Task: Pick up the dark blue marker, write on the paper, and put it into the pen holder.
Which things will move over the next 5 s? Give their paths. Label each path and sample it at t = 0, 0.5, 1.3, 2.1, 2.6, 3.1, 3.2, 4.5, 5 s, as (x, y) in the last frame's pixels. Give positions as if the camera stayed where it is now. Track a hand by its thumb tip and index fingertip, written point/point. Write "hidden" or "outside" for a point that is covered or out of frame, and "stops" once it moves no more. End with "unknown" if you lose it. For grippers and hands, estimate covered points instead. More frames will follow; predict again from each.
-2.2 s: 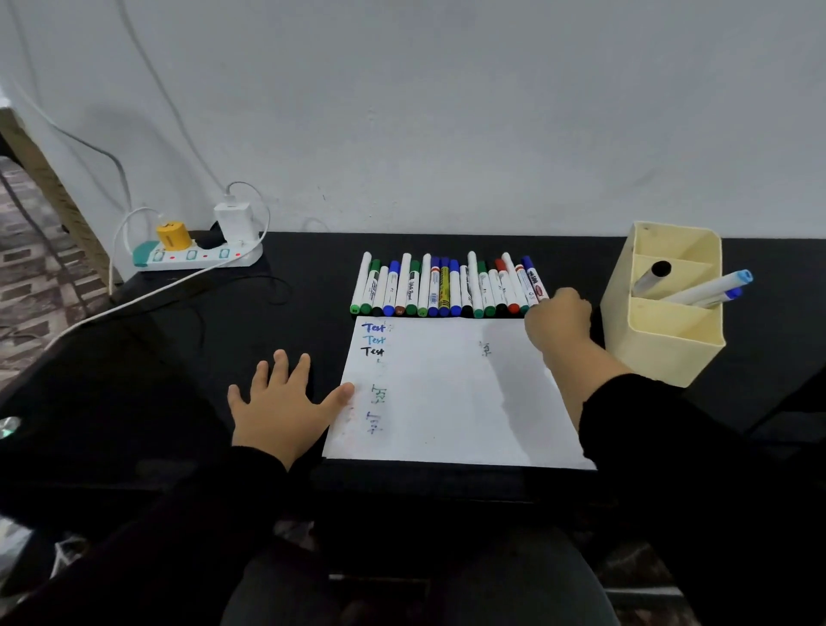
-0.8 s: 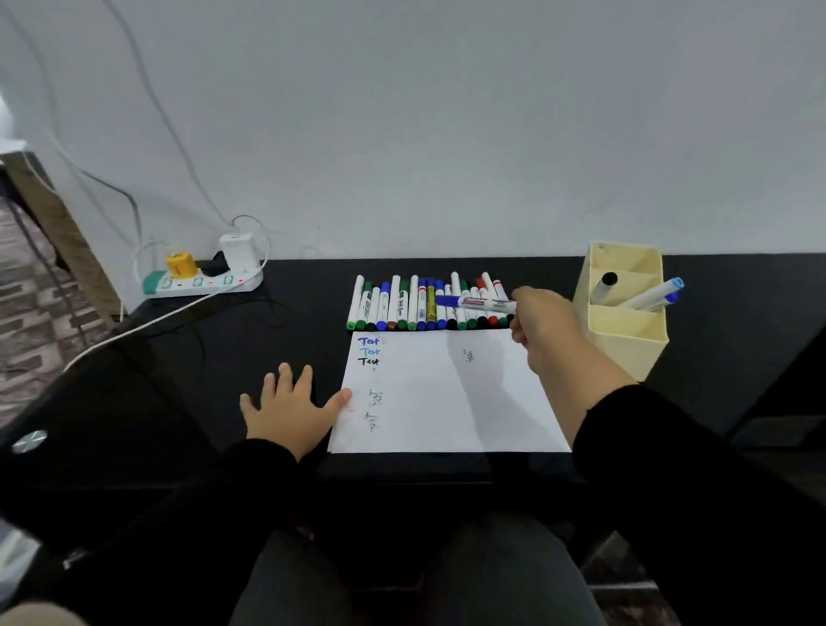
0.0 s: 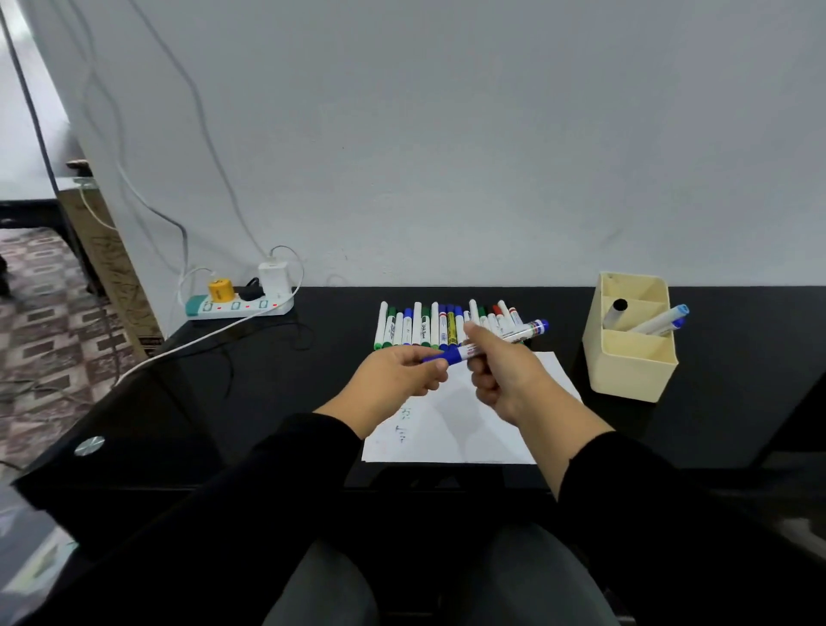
dark blue marker: (493, 342) (528, 323) (441, 353) (427, 367) (435, 365) (439, 364) (440, 363) (458, 327) (472, 315)
blue marker cap: (447, 356) (438, 372) (368, 402) (366, 402) (367, 402) (367, 403) (367, 403) (370, 368) (420, 342)
left hand: (443, 360)/(446, 356) (444, 373)/(446, 392) (381, 399)/(374, 390) (380, 400)/(371, 389) (381, 401)/(372, 391) (380, 402)/(370, 390) (380, 402)/(370, 390) (387, 366)/(380, 352) (438, 348)/(428, 340)
right hand: (466, 326)/(466, 348) (497, 321)/(512, 329) (417, 346)/(430, 362) (401, 362)/(418, 374) (414, 368)/(428, 373) (420, 368)/(432, 371) (421, 369)/(434, 371) (431, 319)/(439, 332) (437, 315)/(457, 323)

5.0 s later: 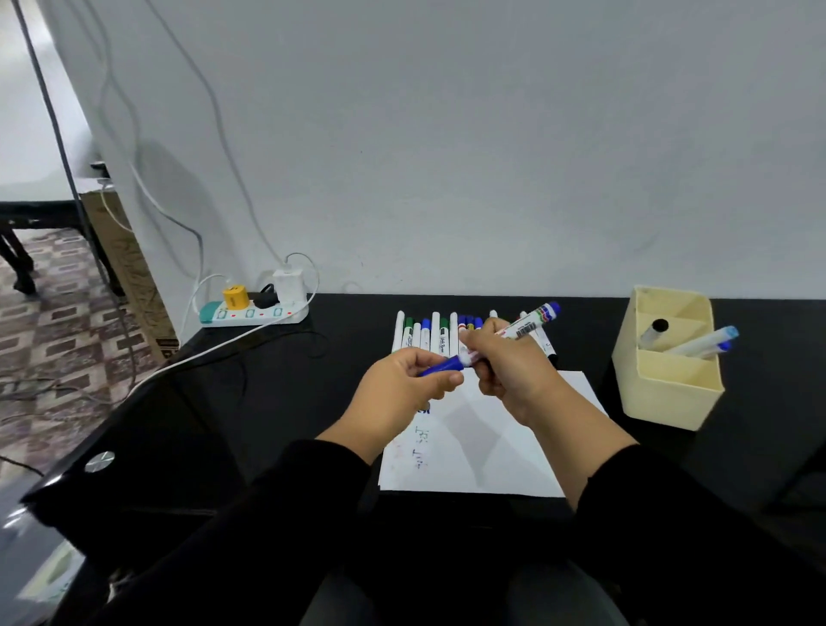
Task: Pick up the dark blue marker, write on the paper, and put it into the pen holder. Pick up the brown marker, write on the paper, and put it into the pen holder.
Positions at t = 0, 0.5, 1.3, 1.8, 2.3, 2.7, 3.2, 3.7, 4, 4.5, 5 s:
dark blue marker: (501, 338) (518, 353) (596, 339) (641, 320) (630, 311) (627, 321) (644, 311) (648, 326) stops
blue marker cap: (444, 367) (466, 367) (582, 351) (640, 314) (625, 303) (618, 318) (643, 309) stops
left hand: (463, 373)/(452, 363) (477, 370)/(477, 373) (410, 420)/(381, 391) stops
right hand: (461, 335)/(484, 346) (476, 360)/(501, 359) (582, 350)/(607, 318) (627, 335)/(643, 329) (652, 367)/(643, 392) (630, 324)/(636, 318) (623, 360)/(625, 348) (573, 329)/(592, 324) (557, 343)/(572, 335) (544, 348)/(551, 348) (566, 333)/(574, 346)

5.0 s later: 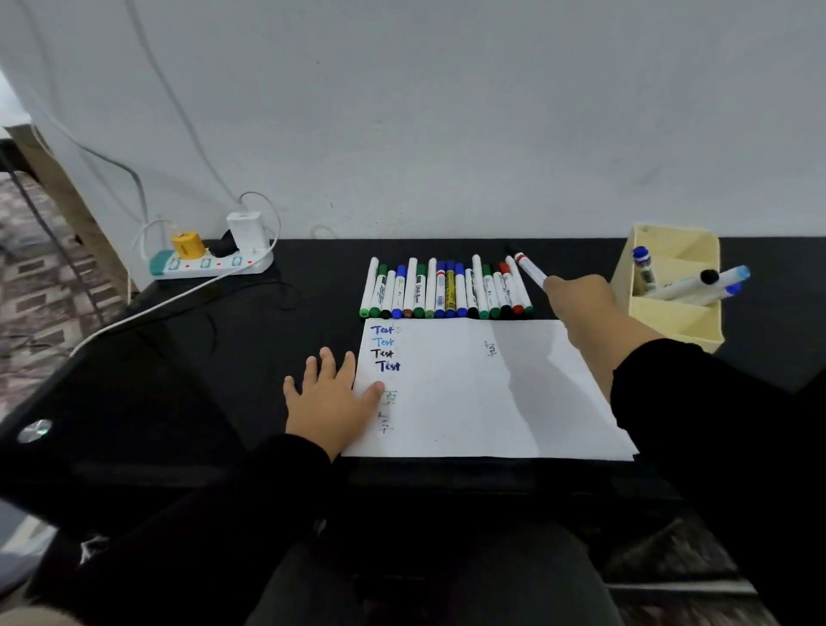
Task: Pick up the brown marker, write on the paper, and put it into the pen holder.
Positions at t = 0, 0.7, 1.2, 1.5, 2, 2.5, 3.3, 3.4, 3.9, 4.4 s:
black marker with red band: (534, 272) (445, 324) (464, 308) (453, 308) (419, 307) (445, 318) (433, 351) (430, 353) (429, 355) (437, 352)
black marker cap: (511, 253) (390, 352) (414, 349) (413, 360) (381, 356) (340, 365) (324, 384) stops
left hand: (378, 376)/(346, 347) (404, 354)/(402, 325) (429, 354)/(426, 364) (421, 354)/(426, 377) (388, 345)/(395, 372) (349, 361)/(349, 354) (334, 378)/(330, 363) stops
right hand: (552, 280)/(561, 294) (493, 290)/(496, 304) (429, 310)/(440, 333) (417, 315)/(428, 334) (392, 324)/(396, 334) (411, 313)/(412, 336) (398, 343)/(415, 360) (389, 343)/(411, 362) (394, 355)/(415, 366) (406, 355)/(423, 363)

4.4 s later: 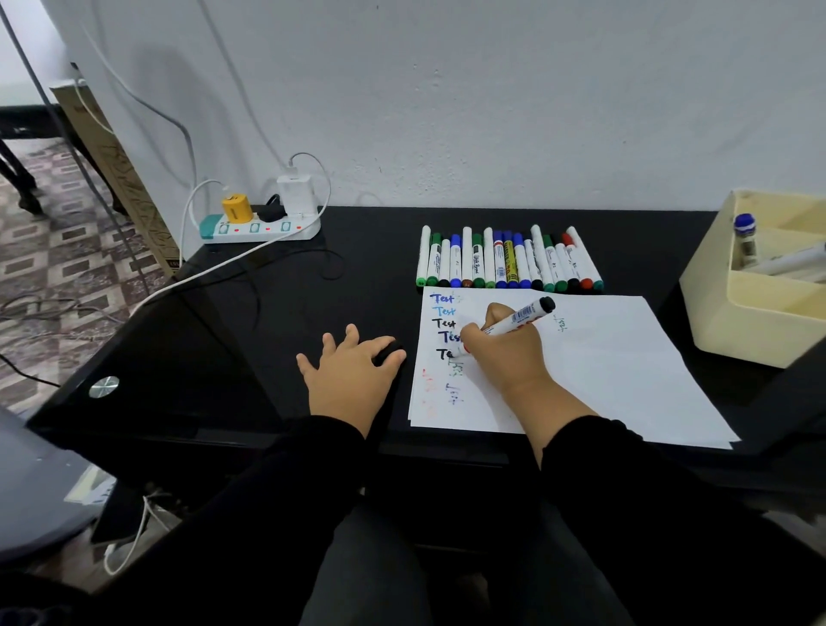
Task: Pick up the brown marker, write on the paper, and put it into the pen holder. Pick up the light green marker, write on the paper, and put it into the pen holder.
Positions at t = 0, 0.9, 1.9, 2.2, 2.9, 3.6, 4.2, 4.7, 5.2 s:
black marker with red band: (510, 323) (524, 318) (583, 261) (599, 270) (565, 282) (597, 287) (719, 249) (734, 227) (748, 205)
black marker cap: (386, 352) (385, 353) (478, 316) (504, 316) (500, 306) (545, 291) (693, 249) (721, 224) (750, 199)
left hand: (401, 347)/(390, 330) (400, 347)/(391, 332) (489, 319)/(491, 292) (501, 310)/(510, 302) (481, 301)/(498, 300) (426, 351)/(369, 318) stops
right hand: (474, 326)/(496, 334) (488, 324)/(506, 330) (513, 257)/(550, 273) (514, 263)/(559, 281) (506, 287)/(524, 286) (545, 274)/(554, 280) (684, 262)/(757, 233) unknown

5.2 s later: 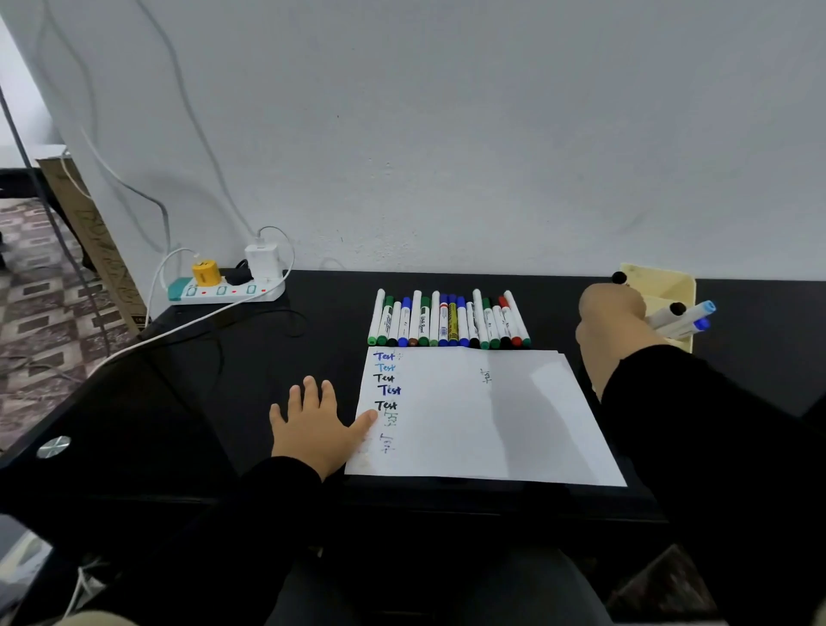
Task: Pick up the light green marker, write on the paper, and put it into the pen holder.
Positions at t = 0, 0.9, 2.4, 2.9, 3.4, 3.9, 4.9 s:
black marker with red band: (621, 281) (620, 302) stops
white marker with green end: (518, 318) (515, 312) (474, 328) (434, 342) (456, 345) (457, 366) (426, 387)
white marker cap: (508, 296) (508, 295) (424, 318) (382, 351) (398, 366) (332, 405) (334, 416)
left hand: (372, 406)/(322, 376) (373, 406)/(323, 374) (393, 369)/(364, 326) (390, 350)/(392, 340) (413, 372)/(411, 373) (344, 406)/(344, 403) (344, 411)/(338, 398)
right hand: (582, 303)/(606, 308) (528, 333)/(548, 331) (515, 327)/(507, 340) (477, 325)/(475, 333) (412, 343)/(414, 359) (409, 357)/(417, 371) (394, 389)/(415, 402)

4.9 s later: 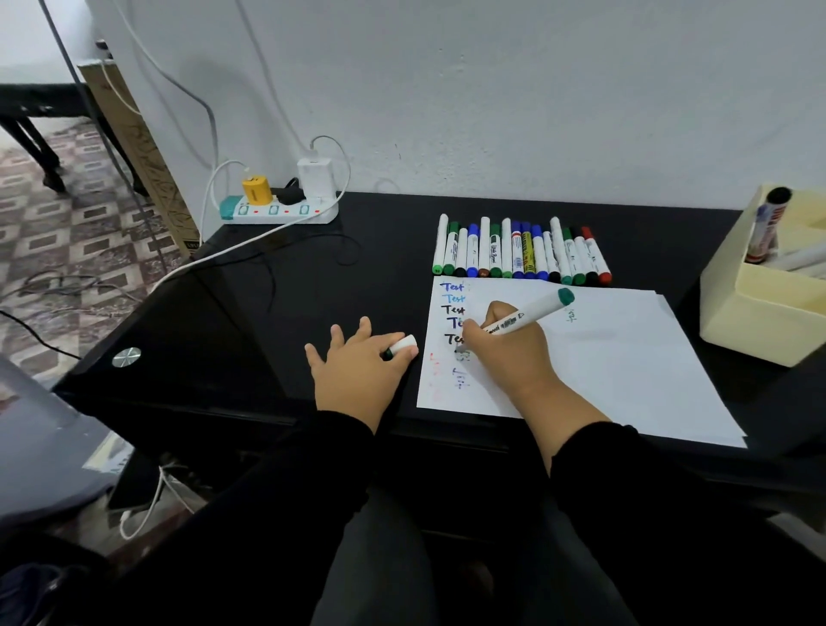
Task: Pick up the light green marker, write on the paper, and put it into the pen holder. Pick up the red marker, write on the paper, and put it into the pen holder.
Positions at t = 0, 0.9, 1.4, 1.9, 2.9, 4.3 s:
white marker with green end: (519, 319) (522, 317) (533, 313) (551, 290) (551, 256) (621, 289)
white marker cap: (401, 346) (402, 346) (401, 346) (406, 333) (478, 292) (609, 261)
left hand: (413, 342)/(404, 328) (413, 342)/(404, 328) (413, 341)/(404, 327) (418, 331)/(415, 311) (491, 296)/(493, 313) (435, 330)/(383, 303)
right hand: (469, 320)/(496, 336) (480, 327)/(504, 334) (490, 324)/(509, 332) (491, 289)/(502, 305) (499, 246)/(518, 268) (628, 317)/(644, 322)

